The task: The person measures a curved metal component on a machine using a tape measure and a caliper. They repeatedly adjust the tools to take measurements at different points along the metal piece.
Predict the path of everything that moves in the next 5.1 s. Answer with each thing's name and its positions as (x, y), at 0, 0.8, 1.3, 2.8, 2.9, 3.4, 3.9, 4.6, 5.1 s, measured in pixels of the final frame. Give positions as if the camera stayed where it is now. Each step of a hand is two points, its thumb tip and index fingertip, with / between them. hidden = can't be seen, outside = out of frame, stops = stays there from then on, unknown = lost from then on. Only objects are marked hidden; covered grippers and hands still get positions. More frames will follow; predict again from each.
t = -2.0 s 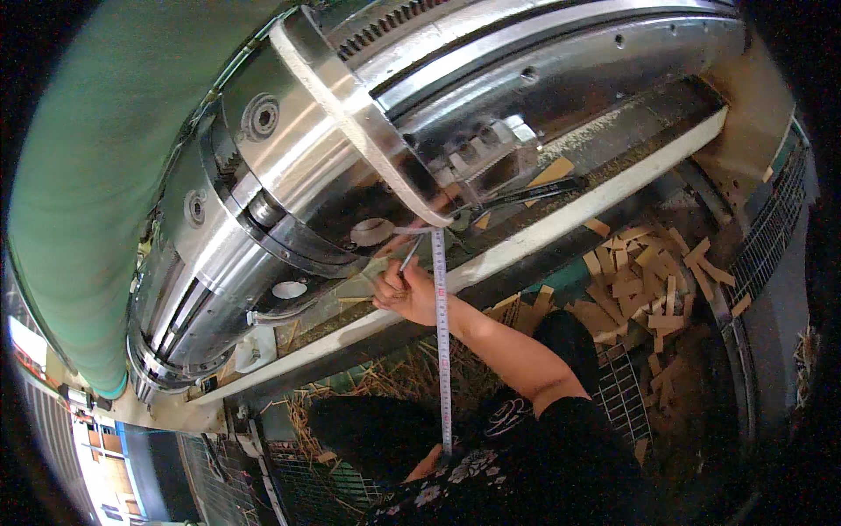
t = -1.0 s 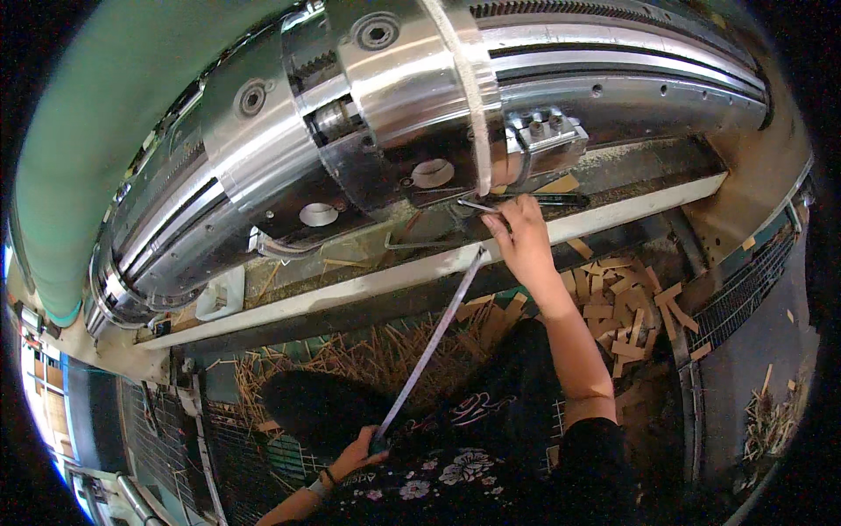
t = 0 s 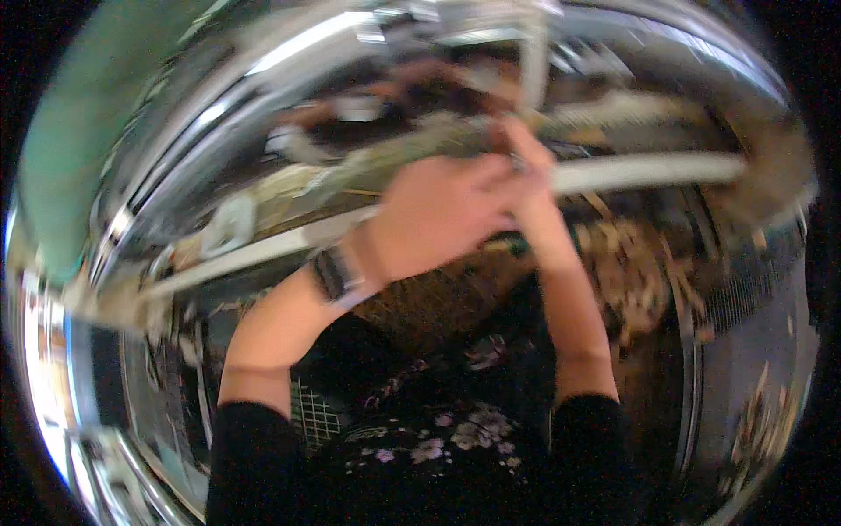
small silver hex key: (518, 163) hidden hidden (529, 155) (526, 157) (555, 178) (548, 198) (540, 177) (494, 186)
left hand: (499, 222)/(510, 193) (553, 196)/(550, 185) (557, 161)/(550, 138) (553, 211)/(549, 180) (542, 216)/(542, 177) (431, 208)/(420, 192) (413, 208)/(403, 204) (410, 208)/(403, 203) (406, 209)/(398, 198)
right hand: (500, 145)/(498, 127) (528, 150)/(527, 132) (520, 166)/(517, 149) (523, 164)/(525, 143) (524, 165)/(524, 143) (533, 141)/(540, 144) (521, 158)/(539, 181) (506, 143)/(524, 162) (481, 151)/(496, 155)

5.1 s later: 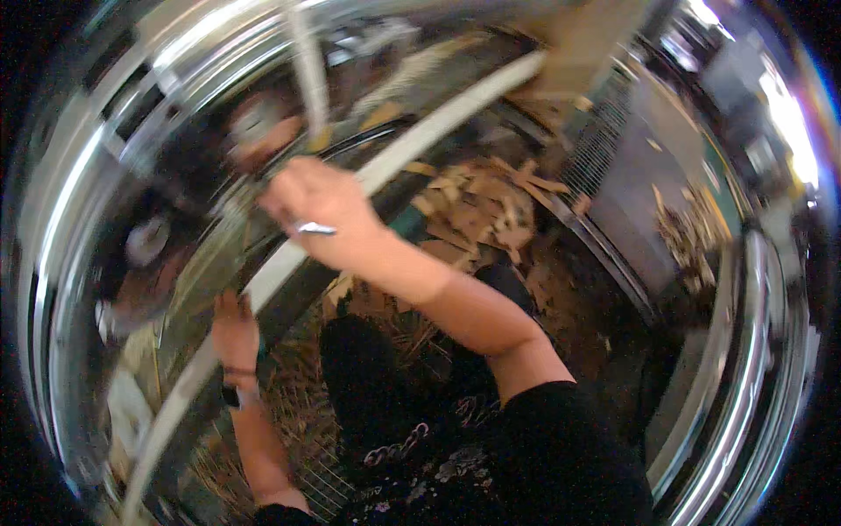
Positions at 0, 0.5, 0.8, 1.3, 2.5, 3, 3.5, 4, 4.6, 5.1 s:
teal tape measure with white blade: hidden (259, 350) hidden hidden hidden hidden hidden outside (244, 402) (246, 278)
small silver hex key: (314, 229) (334, 206) (313, 221) hidden hidden hidden hidden hidden (443, 159) (456, 121)
left hand: (250, 295)/(237, 289) (252, 302)/(239, 292) (252, 305)/(236, 294) (242, 314)/(227, 306) (551, 357)/(502, 356) (601, 343)/(543, 359) (621, 414)/(548, 442) (467, 437)/(431, 450) (191, 503)/(191, 498) (181, 408)/(171, 406)
right hand: (282, 202)/(298, 197) (287, 202)/(300, 193) (300, 218)/(287, 197) (269, 263)/(253, 245) (599, 315)/(587, 332) (572, 363)/(562, 362) (485, 439)/(477, 435) outside/(425, 491) (411, 202)/(414, 188) (429, 118)/(416, 122)

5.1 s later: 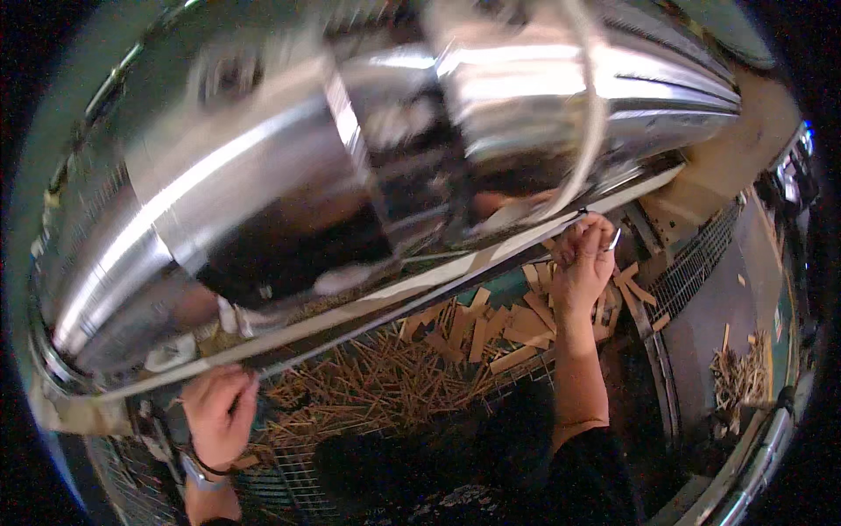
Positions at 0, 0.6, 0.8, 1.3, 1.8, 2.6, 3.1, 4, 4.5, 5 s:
teal tape measure with white blade: (388, 313) (356, 315) (359, 299) (304, 301) (287, 321) (290, 315) (299, 331) (369, 446) (378, 448) (379, 462)
small silver hex key: (614, 239) (437, 248) (437, 249) (436, 249) hidden hidden (355, 335) outside outside outside
left hand: (252, 388)/(243, 383) (232, 375)/(227, 370) (232, 371)/(226, 369) (185, 359)/(176, 356) (207, 357)/(195, 357) (214, 331)/(201, 333) (235, 340)/(226, 331) (391, 488)/(375, 480) (394, 491)/(378, 480) (403, 498)/(383, 483)
right hand: (593, 226)/(581, 223) (430, 260)/(443, 254) (431, 261)/(443, 255) (433, 266)/(443, 256) (419, 246)/(426, 235) (410, 255)/(418, 243) (341, 348)/(339, 341) outside outside outside

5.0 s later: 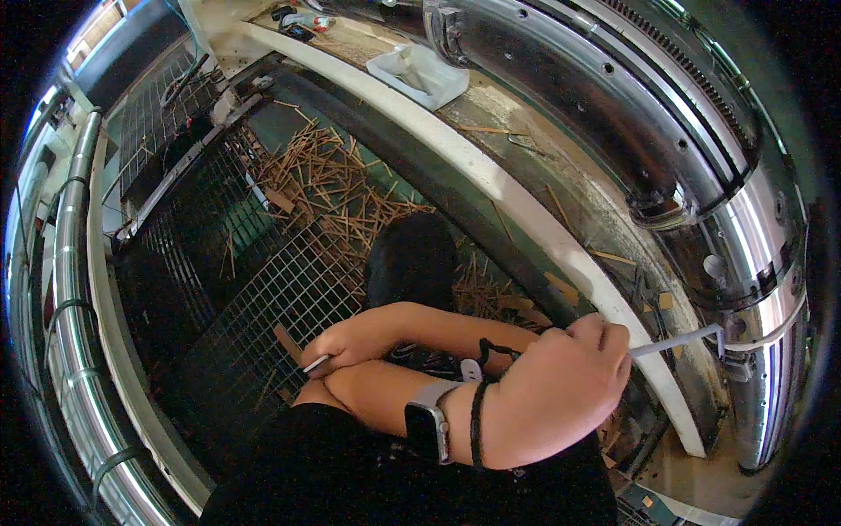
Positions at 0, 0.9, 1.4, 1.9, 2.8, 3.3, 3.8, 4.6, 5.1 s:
teal tape measure with white blade: (660, 346) (628, 425) (593, 317) (608, 304) (633, 305) (630, 309) (627, 308) (633, 307) (627, 318)
small silver hex key: (317, 363) hidden hidden (780, 275) (782, 304) hidden hidden hidden (785, 387)
steel collar with white rim: (762, 316) (762, 316) (762, 316) (767, 308) (758, 323) (749, 340) (750, 343) (769, 368) (766, 393)
left hand: (595, 386)/(598, 363) (541, 353)/(553, 347) (544, 256)/(544, 254) (560, 257)/(561, 260) (575, 261)/(579, 261) (573, 262)/(573, 262) (571, 265)/(568, 264) (574, 262)/(574, 261) (574, 271)/(573, 270)
right hand: (325, 377)/(327, 375) (481, 330)/(475, 317) (721, 405)/(732, 378) (771, 281)/(791, 284) (780, 302)/(796, 303) (784, 311)/(796, 314) (790, 312)/(803, 313) (781, 347)/(799, 355) (784, 372)/(789, 388)

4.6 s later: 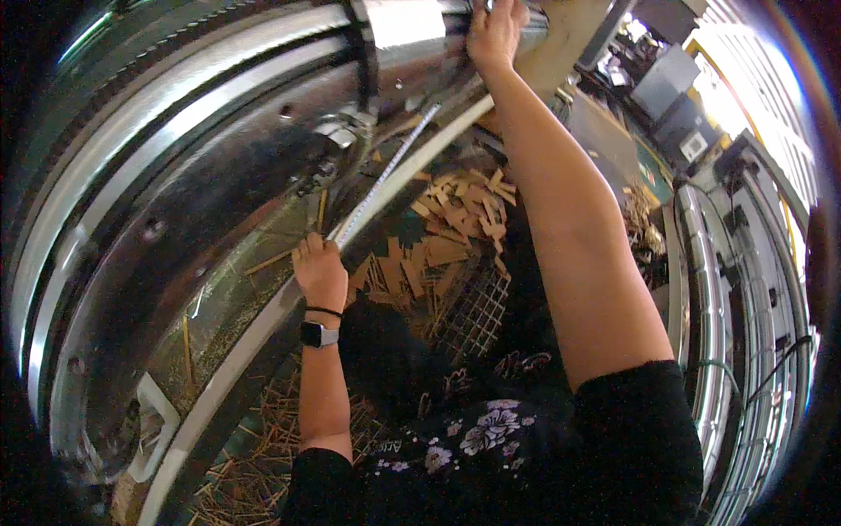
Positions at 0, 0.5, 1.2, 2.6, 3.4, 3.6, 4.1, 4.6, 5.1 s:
teal tape measure with white blade: (381, 180) (392, 188) (376, 187) (452, 135) (459, 122) (438, 130) (423, 121) (422, 122) (433, 119)
small silver hex key: hidden (518, 12) hidden (396, 169) (405, 162) (405, 162) (401, 146) (340, 200) hidden
steel collar with white rim: (493, 29) (511, 33) (494, 24) (511, 23) stops
left hand: (329, 249)/(327, 248) (338, 249)/(336, 250) (324, 254)/(324, 253) (434, 185)/(437, 177) (431, 177)/(422, 178) (391, 205)/(375, 213) (348, 188)/(332, 197) (350, 192)/(334, 200) (360, 186)/(348, 193)
right hand: (482, 11)/outside (504, 11)/(521, 6) (501, 6)/(512, 0) (394, 171)/(400, 168) (402, 164)/(400, 162) (402, 163)/(399, 160) (398, 149)/(395, 145) (344, 200)/(332, 197) (337, 219)/(335, 212)

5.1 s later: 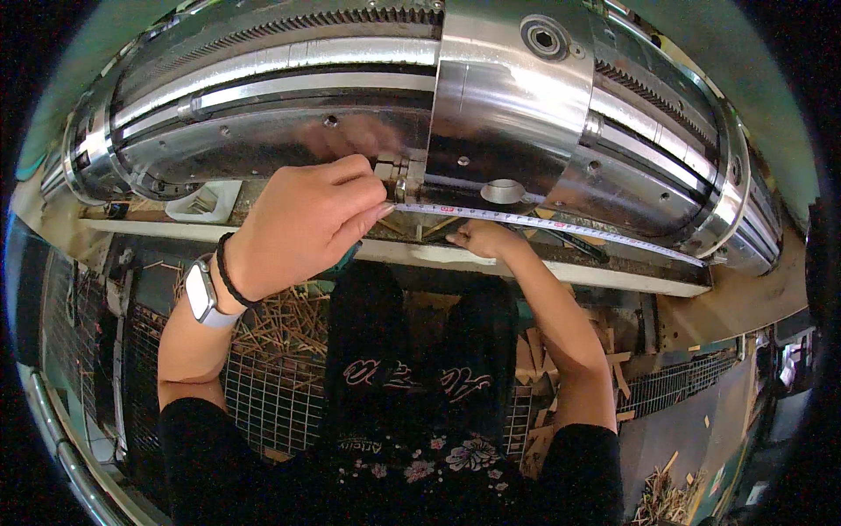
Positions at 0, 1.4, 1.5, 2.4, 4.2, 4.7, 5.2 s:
teal tape measure with white blade: (513, 220) (531, 222) (530, 221) (490, 222) (509, 220) (513, 221) (450, 210)
small silver hex key: hidden hidden hidden hidden (776, 211) (767, 196) (762, 215)
long dark hex key: hidden (748, 187) (748, 176) hidden (750, 171) (744, 163) hidden
left hand: (382, 211)/(369, 208) (358, 204)/(349, 199) (353, 205)/(344, 200) (362, 220)/(346, 213) (327, 207)/(320, 199) stops
right hand: (445, 238)/(458, 234) (761, 215)/(769, 216) (763, 200)/(770, 198) (743, 234)/(738, 241) (766, 218)/(766, 200) (766, 200)/(759, 174) (756, 213)/(757, 200)

